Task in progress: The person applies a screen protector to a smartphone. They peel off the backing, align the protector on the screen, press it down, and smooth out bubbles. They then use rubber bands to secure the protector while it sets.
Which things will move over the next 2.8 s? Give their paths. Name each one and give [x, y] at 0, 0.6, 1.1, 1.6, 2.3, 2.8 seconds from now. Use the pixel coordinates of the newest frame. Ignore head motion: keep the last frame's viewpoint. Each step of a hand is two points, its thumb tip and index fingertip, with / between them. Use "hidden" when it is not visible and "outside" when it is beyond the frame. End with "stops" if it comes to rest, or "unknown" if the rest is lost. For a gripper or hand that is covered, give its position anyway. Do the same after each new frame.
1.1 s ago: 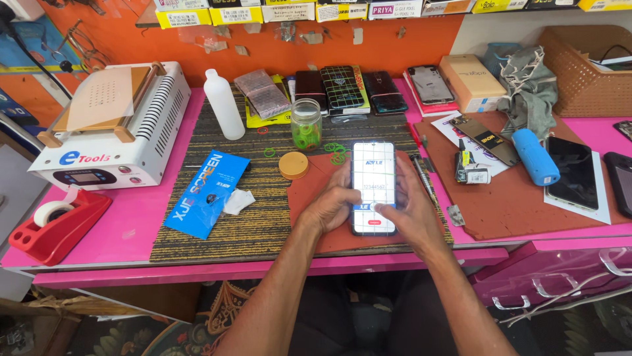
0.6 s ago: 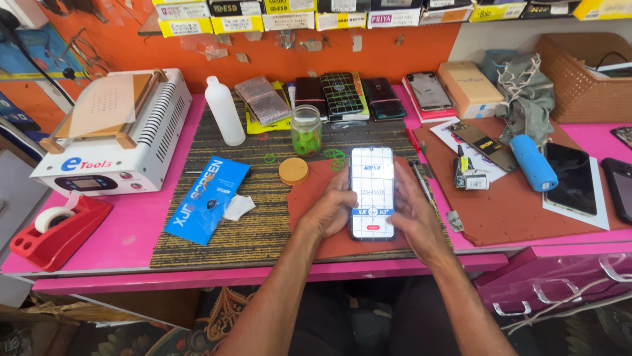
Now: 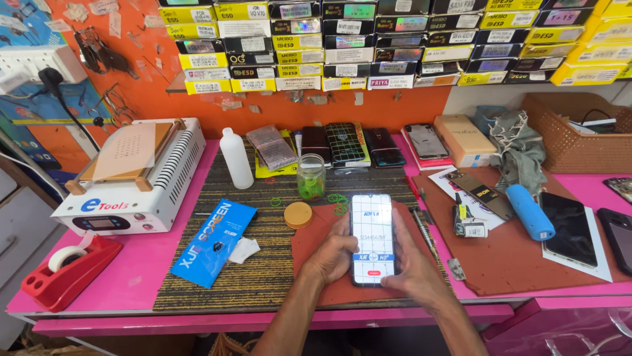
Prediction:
smartphone with grid-patterned screen protector: [372, 239] [374, 241] [375, 224] [368, 222] stops
left hand: [355, 250]/[372, 205] [356, 248]/[374, 205] [352, 194]/[371, 194] [342, 195]/[365, 196] stops
right hand: [383, 287]/[394, 210] [385, 270]/[395, 213] [398, 195]/[381, 199] [389, 216]/[381, 201] [389, 215]/[381, 204] [452, 208]/[457, 199]

